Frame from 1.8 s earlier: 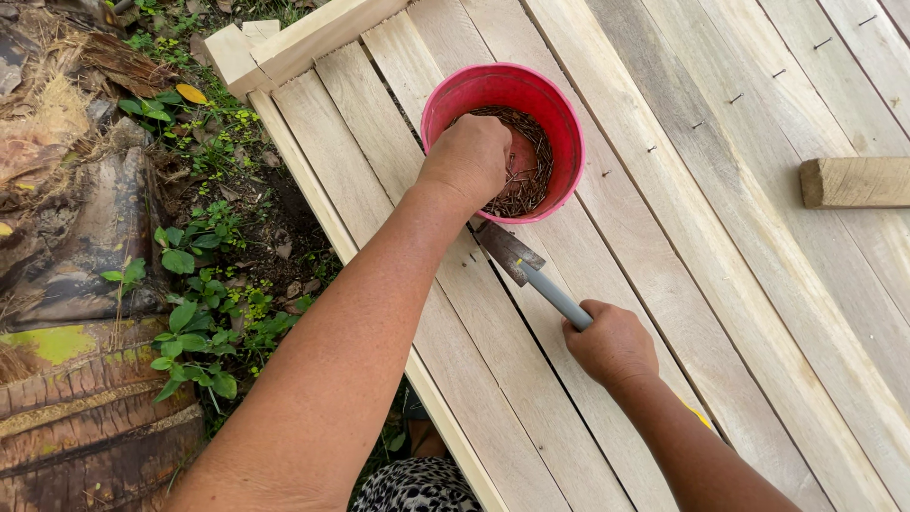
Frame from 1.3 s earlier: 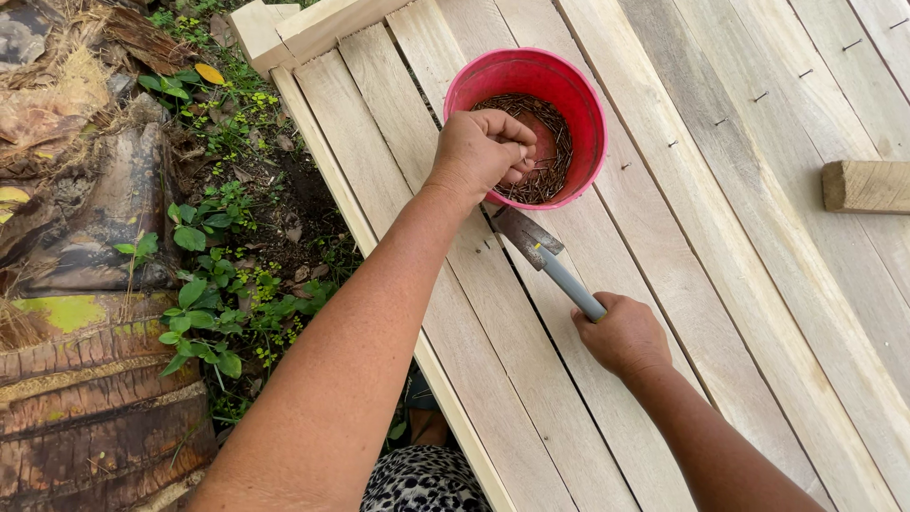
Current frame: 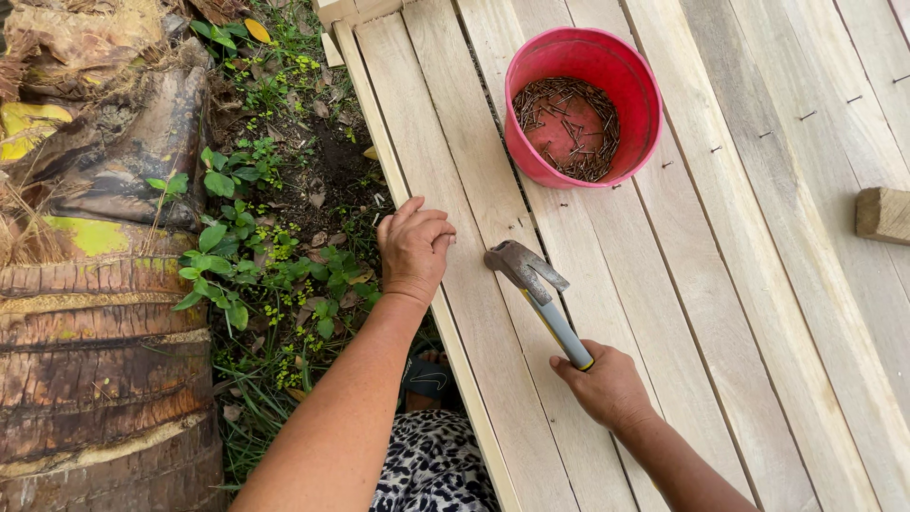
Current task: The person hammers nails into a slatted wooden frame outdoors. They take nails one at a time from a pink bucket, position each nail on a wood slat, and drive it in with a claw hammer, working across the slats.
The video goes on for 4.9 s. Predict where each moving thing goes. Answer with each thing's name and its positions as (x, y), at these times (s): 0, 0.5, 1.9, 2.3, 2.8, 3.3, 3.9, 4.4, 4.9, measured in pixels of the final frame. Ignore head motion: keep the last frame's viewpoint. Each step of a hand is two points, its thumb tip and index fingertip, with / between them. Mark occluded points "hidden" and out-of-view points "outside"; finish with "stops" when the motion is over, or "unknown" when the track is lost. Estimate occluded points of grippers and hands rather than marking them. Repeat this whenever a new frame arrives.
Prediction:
claw hammer with gray and yellow handle: (552, 316) (546, 321) (527, 309) (524, 297) (523, 299) (515, 295) (521, 301) (551, 310) (642, 315)
left hand: (451, 236)/(452, 236) (451, 249)/(453, 244) (455, 251)/(455, 250) (438, 237)/(447, 224) (435, 219)/(442, 218) (433, 217)/(443, 218) (430, 215)/(440, 218) (452, 175)/(461, 170) (559, 194)/(592, 177)
right hand: (551, 361)/(569, 375) (544, 365)/(563, 383) (518, 347)/(533, 363) (519, 347)/(537, 365) (527, 353)/(547, 375) (526, 345)/(540, 354) (524, 350)/(539, 369) (547, 357)/(563, 380) (607, 351)/(610, 386)

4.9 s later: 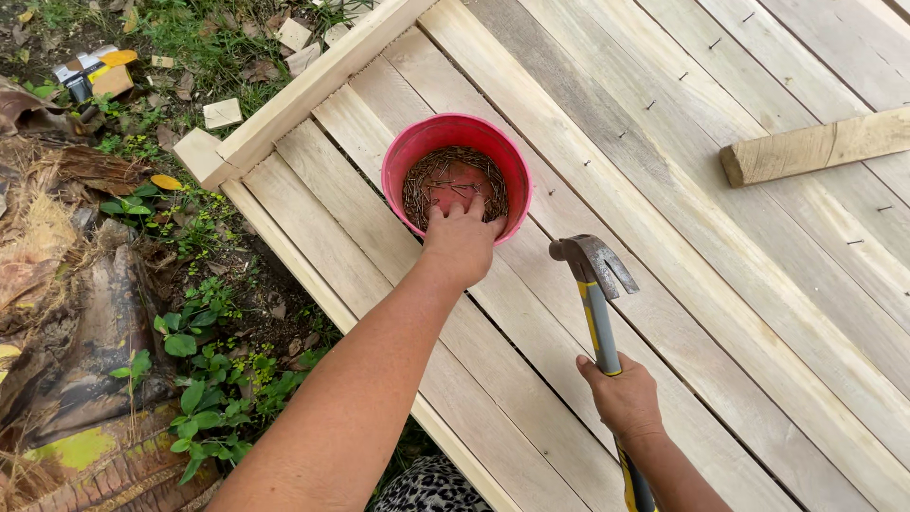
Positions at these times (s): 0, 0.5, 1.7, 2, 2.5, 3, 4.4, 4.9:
claw hammer with gray and yellow handle: (596, 313) (652, 325) (770, 338) (768, 341) (769, 352) stops
pink bucket of nails: (456, 179) (605, 142) (686, 196) stops
small metal nail: hidden hidden hidden hidden hidden (681, 201) (755, 265) (758, 274)
left hand: (478, 242)/(502, 214) (609, 220)/(618, 215) (688, 236)/(702, 221) (693, 240)/(701, 231) (701, 169)/(701, 166) (682, 205)/(694, 181) (753, 265)/(755, 265) (757, 274)/(763, 271)
right hand: (577, 358)/(595, 387) (622, 363)/(627, 389) (745, 379)/(743, 388) (744, 381)/(742, 392) (747, 390)/(741, 402) (739, 389)/(737, 401) (736, 384)/(727, 403) (739, 382)/(733, 397)

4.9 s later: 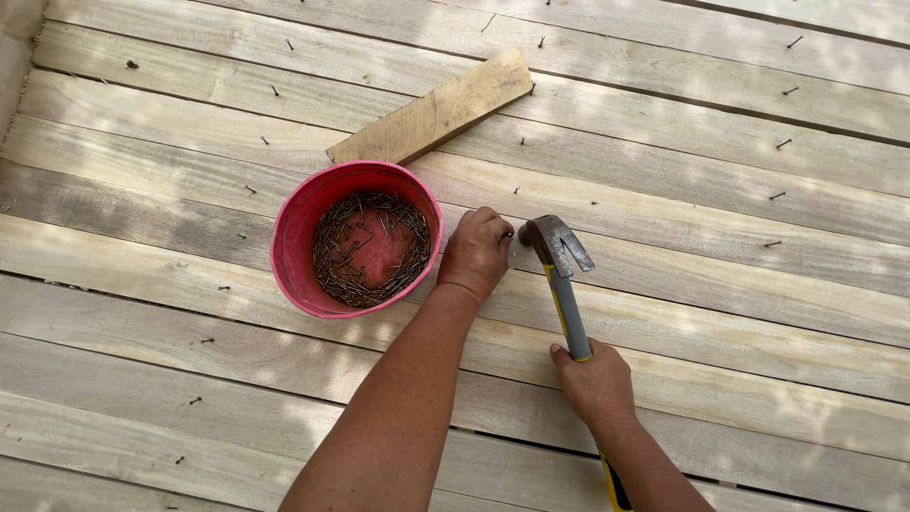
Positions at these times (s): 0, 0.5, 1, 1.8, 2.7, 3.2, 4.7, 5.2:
claw hammer with gray and yellow handle: (564, 299) (564, 301) (565, 299) (571, 290) (557, 291) (564, 280) (570, 300) (571, 300)
left hand: (507, 238)/(509, 233) (508, 239)/(507, 238) (509, 239)/(510, 237) (472, 267)/(482, 243) (486, 276)/(480, 247) (486, 276)/(479, 248) (428, 258)/(448, 245) (440, 251)/(436, 248)

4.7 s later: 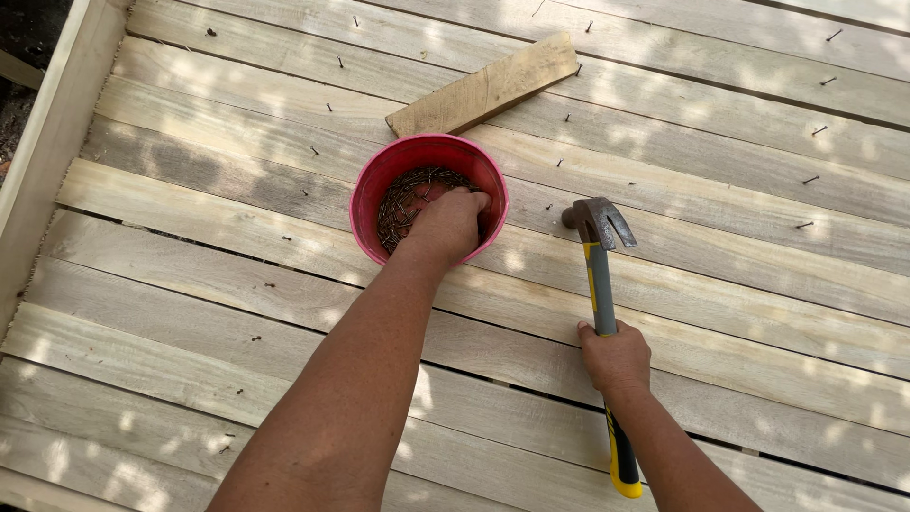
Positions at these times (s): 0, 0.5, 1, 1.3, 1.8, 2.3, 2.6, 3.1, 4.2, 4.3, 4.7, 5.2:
claw hammer with gray and yellow handle: (599, 279) (599, 278) (599, 275) (597, 276) (600, 290) (585, 308) (584, 308) (585, 310) (589, 298) (596, 307) (591, 300) (585, 316)
small metal nail: hidden (477, 227) (493, 216) (569, 267) (516, 253) (531, 248) stops
left hand: (468, 228)/(487, 217) (478, 223)/(475, 220) (493, 215)/(500, 197) (563, 267)/(566, 260) (517, 252)/(517, 249) (529, 246)/(527, 244) (534, 249)/(531, 247) (532, 251)/(529, 251) (507, 288)/(503, 248) stops
right hand: (580, 326)/(591, 344) (580, 324)/(592, 344) (580, 324)/(591, 342) (576, 324)/(589, 347) (567, 341)/(578, 359) (565, 356)/(576, 379) (564, 356)/(574, 378) (569, 356)/(578, 379) (574, 344)/(590, 372) (576, 343)/(589, 367) (579, 342)/(591, 356) (576, 353)/(589, 376)

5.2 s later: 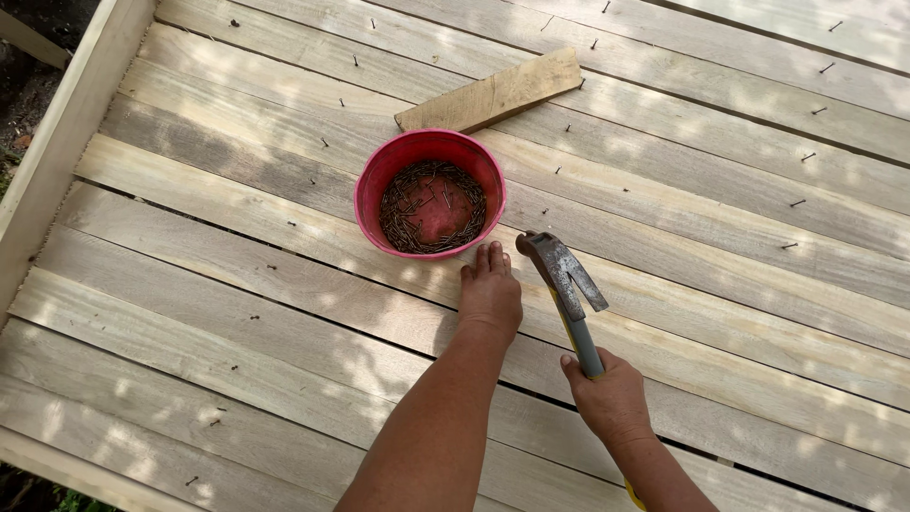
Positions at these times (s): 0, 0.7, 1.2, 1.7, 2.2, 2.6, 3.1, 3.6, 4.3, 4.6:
claw hammer with gray and yellow handle: (574, 321) (582, 302) (585, 308) (582, 311) (581, 312) (581, 316) (583, 316) (584, 317) (584, 323) (584, 325)
left hand: (506, 289)/(503, 255) (506, 287)/(505, 249) (510, 283)/(507, 249) (455, 218)/(469, 180) (456, 216)/(469, 204) (463, 225)/(488, 195) (472, 227)/(485, 222) (470, 230)/(471, 229) (469, 243)/(484, 189) (469, 230)/(492, 205)

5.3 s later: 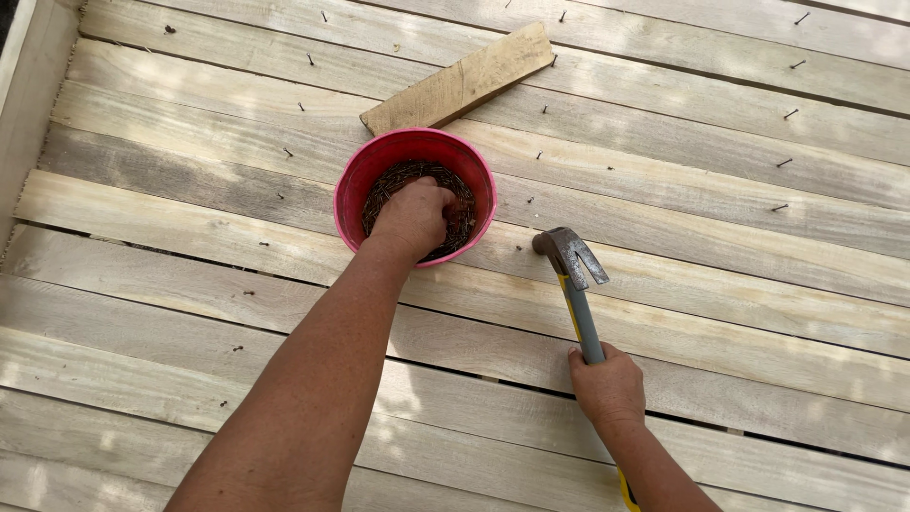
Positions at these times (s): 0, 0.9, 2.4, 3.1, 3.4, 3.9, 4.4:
claw hammer with gray and yellow handle: (580, 307) (575, 294) (576, 335) (564, 348) (568, 347) (562, 347) (559, 335)
small metal nail: hidden (426, 217) (507, 286) (503, 287) hidden hidden hidden
left hand: (435, 220)/(456, 209) (423, 222)/(422, 215) (507, 287)/(507, 286) (502, 290)/(504, 291) (489, 291)/(491, 282) (472, 286)/(478, 285) (474, 289)/(479, 287)
right hand: (571, 350)/(581, 362) (566, 344)/(578, 355) (571, 388)/(582, 400) (563, 397)/(576, 411) (564, 397)/(578, 407) (566, 394)/(580, 413) (562, 383)/(576, 398)

